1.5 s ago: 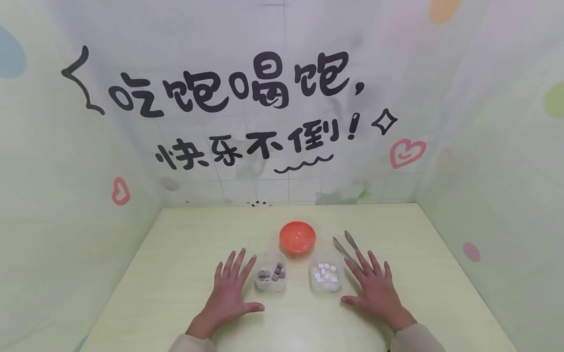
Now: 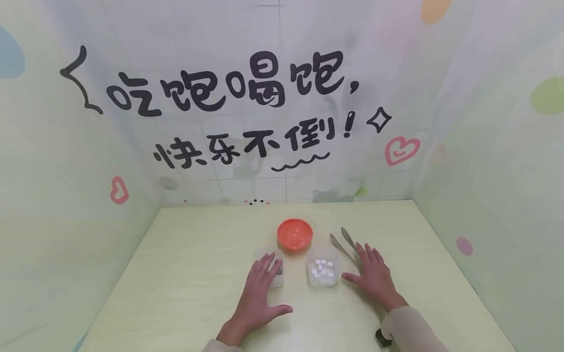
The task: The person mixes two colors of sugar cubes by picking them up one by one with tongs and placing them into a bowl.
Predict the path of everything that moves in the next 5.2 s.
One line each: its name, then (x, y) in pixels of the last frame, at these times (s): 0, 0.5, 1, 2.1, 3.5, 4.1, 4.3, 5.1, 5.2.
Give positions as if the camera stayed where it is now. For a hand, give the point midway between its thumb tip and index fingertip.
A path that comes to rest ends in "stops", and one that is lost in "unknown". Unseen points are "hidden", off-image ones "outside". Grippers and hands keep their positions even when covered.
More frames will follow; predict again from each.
left hand: (278, 283) (291, 284) (302, 285) (307, 280) (307, 266) (308, 264) (309, 263) stops
right hand: (342, 258) (346, 257) (348, 260) (351, 261) (353, 256) (352, 257) (352, 257) (354, 251) (355, 252)

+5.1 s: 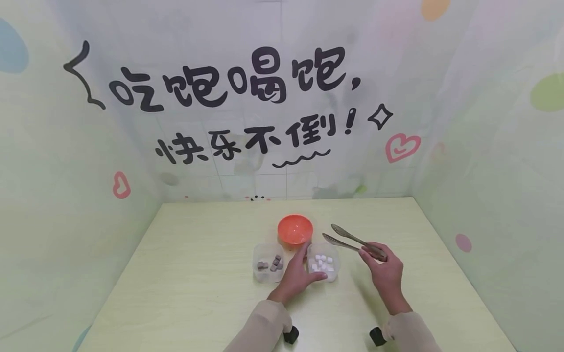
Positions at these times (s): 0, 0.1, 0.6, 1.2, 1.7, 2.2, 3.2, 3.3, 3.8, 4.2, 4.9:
metal tongs: (352, 242) (351, 243) (348, 251) (340, 261) (339, 261) (339, 259) (336, 260) stops
right hand: (354, 247) (355, 248) (352, 254) (340, 262) (339, 260) (336, 258) (333, 261) (333, 261) (329, 261) stops

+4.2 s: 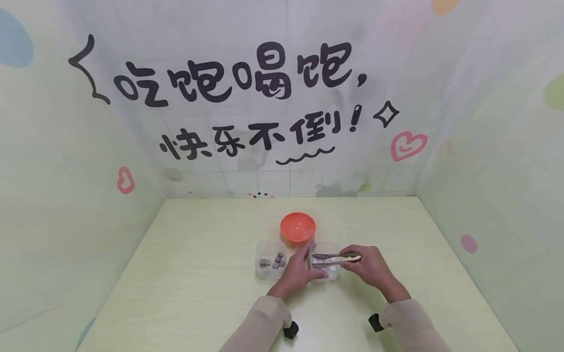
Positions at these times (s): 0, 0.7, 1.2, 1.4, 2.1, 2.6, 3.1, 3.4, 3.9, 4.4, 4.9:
metal tongs: (337, 259) (336, 260) (343, 253) (345, 250) (340, 235) (333, 232) (338, 235) (341, 243) (342, 254) (338, 258) (337, 259)
white sugar cube: hidden hidden (317, 253) (317, 246) (311, 226) (305, 228) (295, 235) stops
right hand: (332, 260) (331, 260) (340, 256) (344, 253) (338, 239) (330, 236) (335, 238) (340, 244) (342, 254) (336, 257) (334, 260)

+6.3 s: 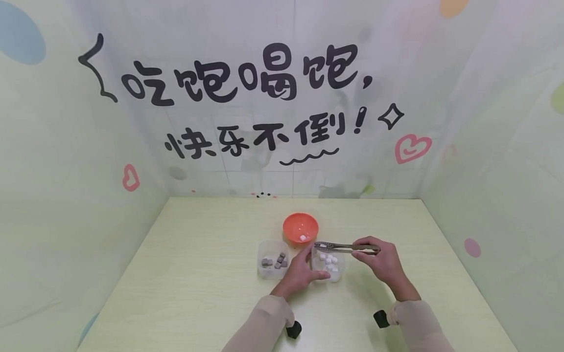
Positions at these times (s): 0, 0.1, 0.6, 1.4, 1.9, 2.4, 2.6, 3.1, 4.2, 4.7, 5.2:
metal tongs: (346, 247) (346, 247) (342, 237) (331, 228) (336, 231) (347, 246) (347, 248) (345, 255) stops
white sugar cube: (323, 245) (323, 245) (319, 233) (300, 231) stops
right hand: (346, 249) (345, 248) (340, 239) (327, 231) (336, 235) (347, 247) (348, 250) (344, 257) (336, 256) stops

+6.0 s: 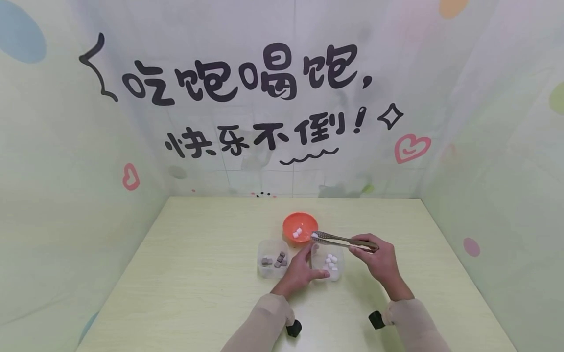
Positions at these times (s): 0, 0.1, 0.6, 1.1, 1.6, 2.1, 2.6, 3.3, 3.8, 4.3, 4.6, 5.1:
metal tongs: (345, 242) (344, 239) (338, 230) (336, 229) (343, 239) (346, 249) (349, 253) (344, 253) (342, 251) (342, 252) (344, 248) (346, 243)
white sugar cube: (315, 235) (314, 232) (309, 222) (296, 230) stops
right hand: (342, 244) (341, 242) (336, 232) (333, 232) (341, 240) (349, 248) (352, 250) (343, 249) (340, 249) (341, 249) (345, 245) (349, 240)

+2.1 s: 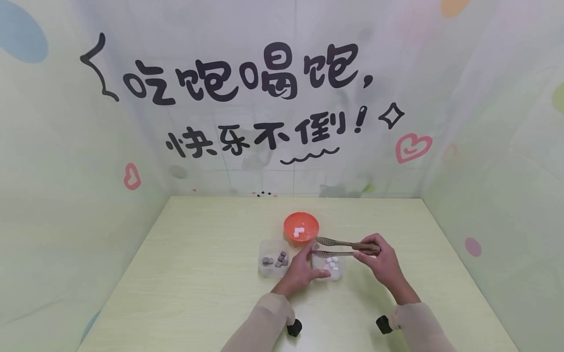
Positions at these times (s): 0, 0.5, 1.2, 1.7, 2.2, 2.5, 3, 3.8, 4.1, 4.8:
metal tongs: (347, 248) (349, 253) (345, 252) (343, 250) (343, 251) (344, 247) (346, 243) (343, 229) (339, 225) (335, 224)
right hand: (350, 248) (353, 250) (344, 249) (341, 248) (342, 249) (345, 245) (350, 240) (347, 229) (343, 225) (338, 224)

